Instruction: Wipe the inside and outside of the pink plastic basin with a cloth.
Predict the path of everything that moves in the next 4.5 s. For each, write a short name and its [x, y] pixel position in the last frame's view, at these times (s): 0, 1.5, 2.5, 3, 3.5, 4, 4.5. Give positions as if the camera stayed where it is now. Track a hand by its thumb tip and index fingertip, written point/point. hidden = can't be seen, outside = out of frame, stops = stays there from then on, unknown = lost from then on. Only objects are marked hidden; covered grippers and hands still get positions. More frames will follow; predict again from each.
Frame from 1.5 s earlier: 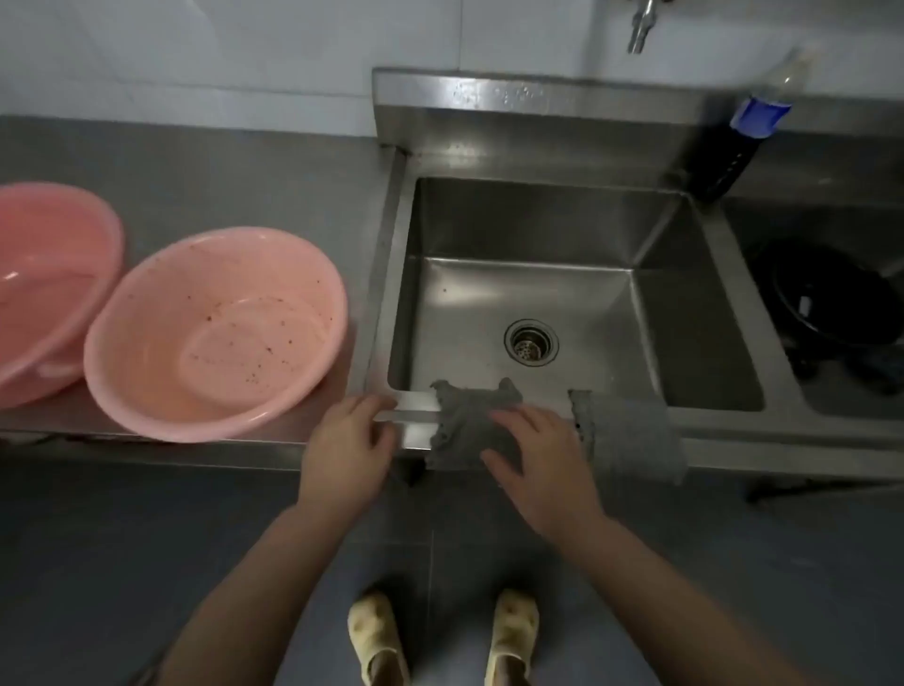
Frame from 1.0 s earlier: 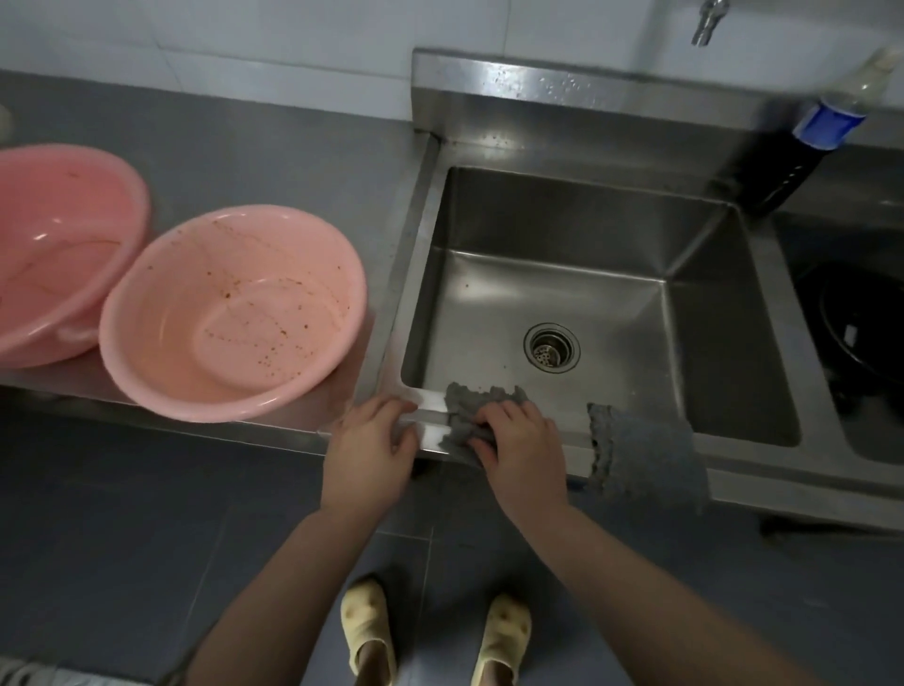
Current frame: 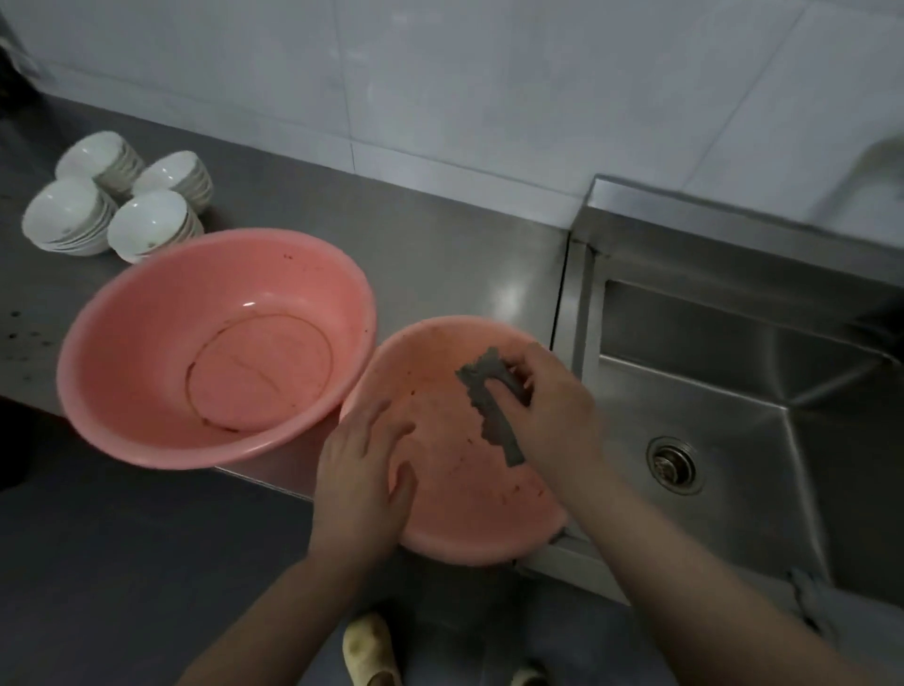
small light pink plastic basin: [455, 438] [475, 431] [476, 427] [463, 428] [462, 421] [464, 410] [476, 402]
small gray cloth: [494, 400] [405, 428] [493, 462] [529, 476] [537, 476] [537, 468] [513, 486]
left hand: [404, 470]/[411, 425] [370, 442]/[377, 378] [368, 448]/[375, 380] [529, 550]/[469, 523] [476, 530]/[441, 510] [443, 527]/[414, 494] [497, 525]/[443, 506]
right hand: [495, 377]/[504, 366] [409, 437]/[389, 419] [498, 466]/[490, 455] [520, 465]/[539, 471] [533, 463]/[529, 482] [527, 482]/[525, 472] [505, 475]/[513, 484]

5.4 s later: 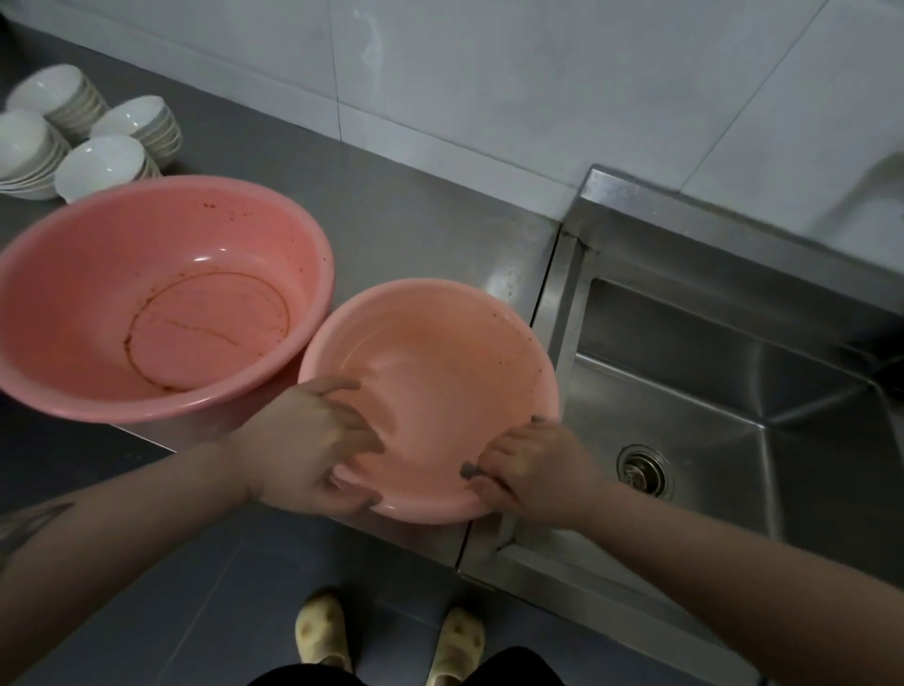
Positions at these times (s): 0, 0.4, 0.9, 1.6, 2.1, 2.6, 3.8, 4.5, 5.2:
small light pink plastic basin: [429, 400] [426, 394] [426, 397] [429, 395] [431, 399] [428, 402] [435, 351] [432, 351] [420, 356]
small gray cloth: [473, 471] [499, 435] [488, 447] [497, 427] [447, 478] [453, 476] [469, 224] [418, 268] [420, 287]
left hand: [381, 490]/[380, 449] [427, 515]/[374, 488] [400, 510]/[364, 479] [427, 516]/[382, 490] [411, 516]/[380, 484] [409, 523]/[378, 490] [365, 245]/[393, 284] [382, 223]/[425, 256] [396, 216]/[433, 248]
right hand: [467, 467]/[494, 479] [502, 425]/[494, 437] [492, 450]/[479, 454] [506, 427]/[501, 437] [445, 477]/[443, 481] [453, 468]/[467, 477] [481, 203]/[463, 243] [435, 283]/[405, 234] [413, 328]/[394, 275]

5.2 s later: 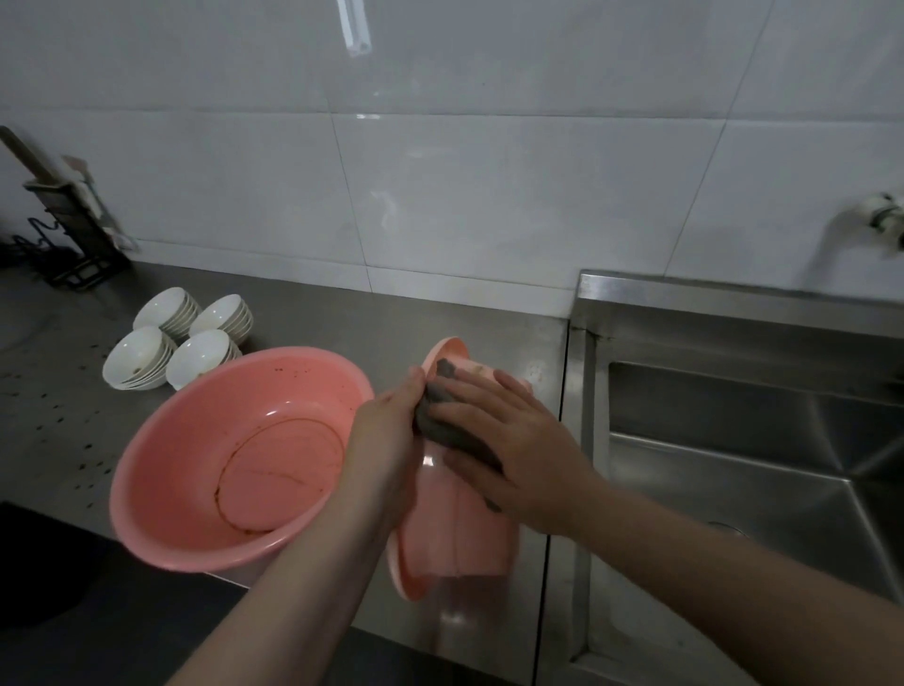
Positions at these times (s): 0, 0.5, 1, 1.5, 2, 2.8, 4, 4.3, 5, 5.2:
small light pink plastic basin: [455, 474] [460, 442] [466, 458] [481, 448] [478, 471] [472, 432] [469, 455] [468, 427] [481, 454] [467, 459]
small gray cloth: [445, 419] [511, 379] [442, 424] [484, 348] [452, 423] [454, 369] [451, 400] [455, 353] [484, 359] [453, 384]
left hand: [420, 367]/[452, 383] [442, 451]/[467, 492] [425, 370]/[445, 407] [420, 383]/[447, 393] [424, 384]/[460, 386] [427, 353]/[457, 370] [433, 332]/[472, 353] [406, 440]/[431, 439] [411, 387]/[443, 411] [404, 377]/[429, 379]
right hand: [445, 452]/[424, 412] [501, 369]/[483, 355] [447, 465]/[421, 422] [498, 346]/[479, 331] [466, 461]/[430, 428] [470, 365]/[442, 338] [469, 394]/[435, 363] [471, 343]/[445, 321] [492, 346]/[470, 344] [468, 391]/[446, 361]

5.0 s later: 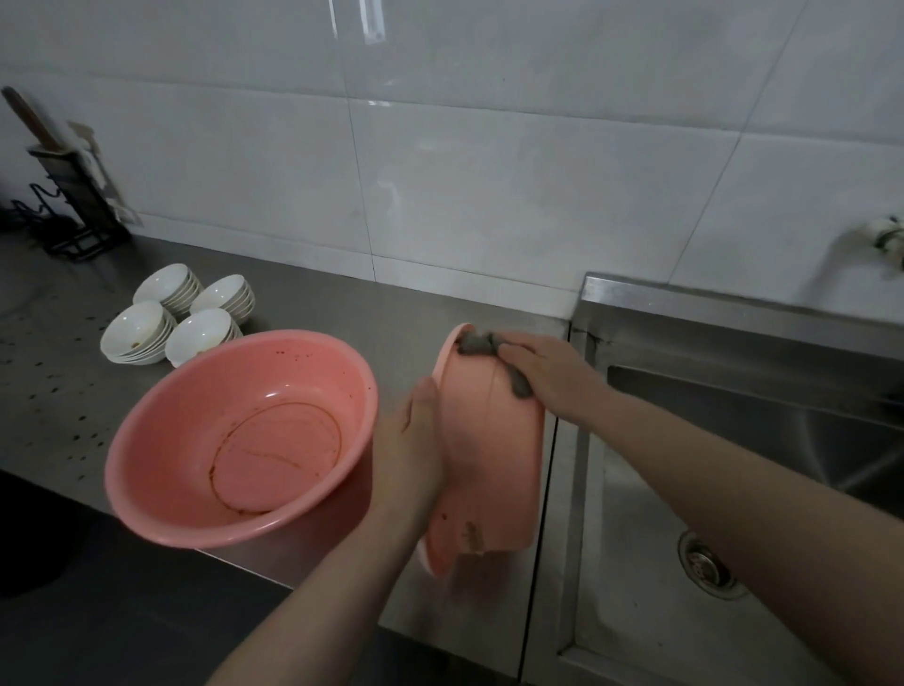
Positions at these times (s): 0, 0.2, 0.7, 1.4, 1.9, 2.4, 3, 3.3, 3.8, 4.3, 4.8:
small light pink plastic basin: [483, 446] [469, 449] [469, 464] [499, 425] [496, 438] [479, 417] [491, 417] [478, 440] [460, 477] stops
small gray cloth: [490, 352] [460, 374] [444, 400] [489, 367] [505, 354] [464, 368] [462, 402] [482, 376] [480, 424] [499, 370] [546, 442]
left hand: [418, 374]/[449, 401] [412, 365]/[435, 369] [406, 359]/[443, 379] [435, 410]/[461, 422] [440, 366]/[463, 407] [433, 344]/[470, 362] [422, 390]/[460, 404] [404, 378]/[437, 425] [405, 407]/[401, 447] [429, 415]/[412, 434] [429, 406]/[413, 439]
right hand: [500, 339]/[477, 337] [475, 382]/[454, 352] [461, 401]/[431, 382] [502, 368]/[483, 339] [515, 348]/[494, 342] [478, 364]/[457, 336] [465, 444]/[442, 401] [495, 375]/[478, 342] [484, 440]/[491, 385] [506, 375]/[512, 339] [554, 444]/[554, 416]

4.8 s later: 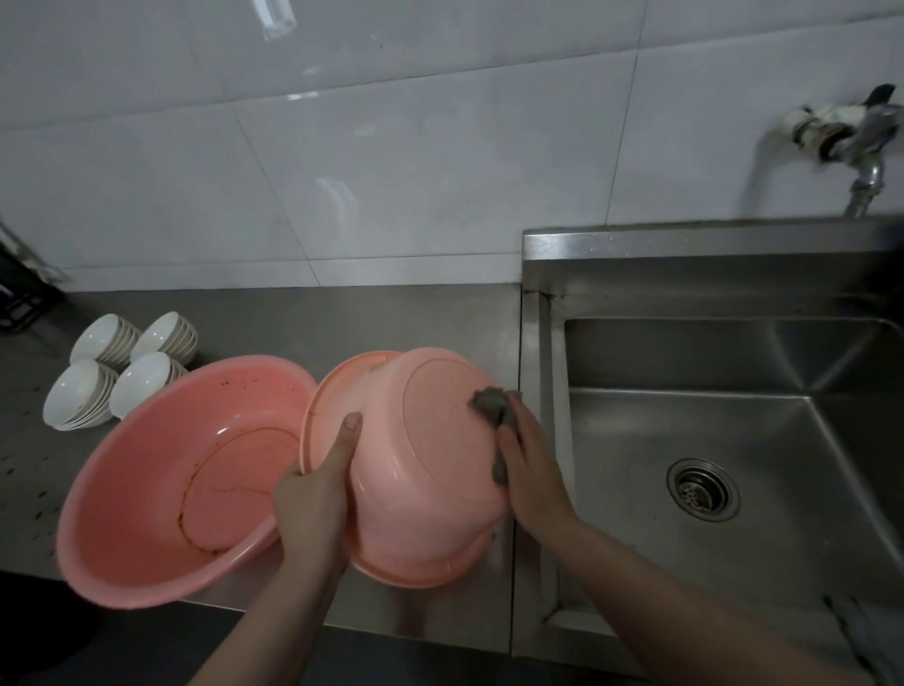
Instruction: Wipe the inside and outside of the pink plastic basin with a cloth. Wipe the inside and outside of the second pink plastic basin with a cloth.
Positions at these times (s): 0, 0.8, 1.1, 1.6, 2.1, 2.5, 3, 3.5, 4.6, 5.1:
small light pink plastic basin: [410, 467] [483, 352] [451, 321] [468, 326] [464, 310] stops
large darker pink plastic basin: [191, 481] [191, 481] [191, 481] [191, 481] [191, 481] [191, 481] [238, 463] [430, 488] [450, 521] [449, 515]
small gray cloth: [494, 417] [551, 409] [568, 389] [522, 378] [513, 386] [410, 452] [351, 474] [495, 437] [371, 486] [416, 595]
left hand: [353, 413]/[352, 448] [474, 363]/[481, 351] [475, 372]/[484, 346] [439, 372]/[453, 368] [430, 357]/[437, 347] [215, 520]/[155, 495] [153, 577]/[65, 533] [278, 542]/[243, 461] [288, 498]/[265, 453] [287, 501]/[270, 453]
right hand: [501, 419]/[499, 389] [545, 381]/[532, 362] [570, 365]/[546, 357] [521, 358]/[509, 349] [512, 361]/[518, 350] [401, 443]/[395, 419] [345, 457]/[342, 438] [490, 424]/[503, 390] [365, 492]/[365, 482] [424, 596]/[402, 593]

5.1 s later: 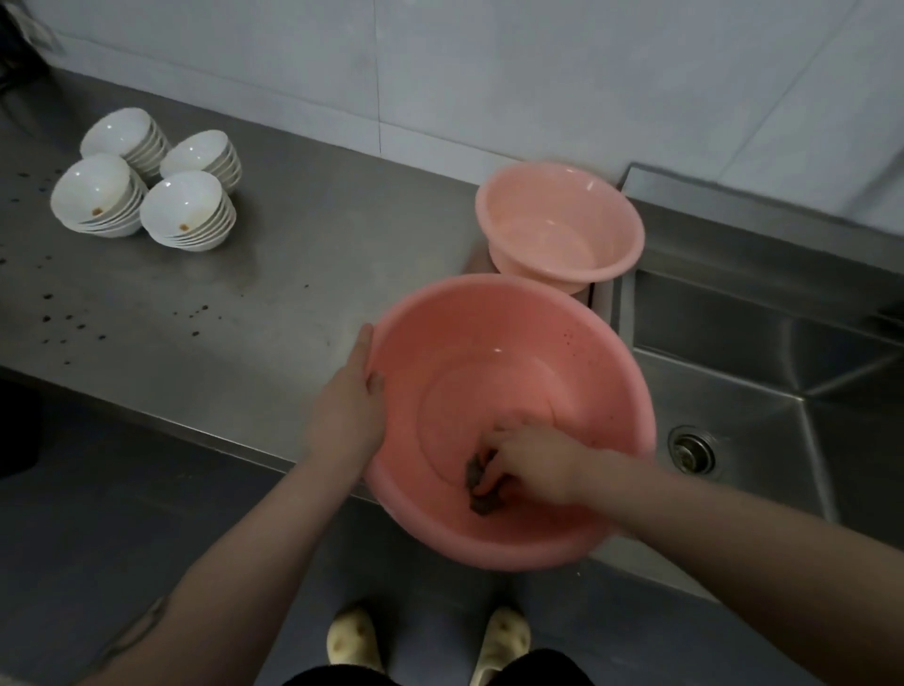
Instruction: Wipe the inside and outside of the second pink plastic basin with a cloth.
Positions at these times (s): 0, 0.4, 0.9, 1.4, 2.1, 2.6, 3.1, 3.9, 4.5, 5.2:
large darker pink plastic basin: [508, 421] [496, 423] [487, 430] [498, 431] [487, 423] [494, 428] [486, 415] [486, 403] [497, 394] [498, 380]
small gray cloth: [483, 484] [496, 493] [512, 439] [405, 430] [517, 459] [445, 395] [574, 422] [539, 527] [525, 491] hidden
left hand: [378, 368]/[363, 315] [373, 368]/[356, 326] [373, 375]/[364, 320] [368, 372]/[356, 320] [364, 376]/[349, 322] [366, 367]/[356, 317] [436, 366]/[419, 328] [530, 564]/[478, 532] [438, 525]/[453, 478] [548, 529]/[497, 505]
right hand: [494, 486]/[467, 479] [505, 502]/[492, 473] [519, 439]/[517, 420] [416, 440]/[406, 450] [508, 444]/[525, 432] [449, 377]/[449, 371] [547, 392]/[545, 391] [521, 516]/[523, 509] [513, 497]/[524, 509] [539, 457]/[553, 479]

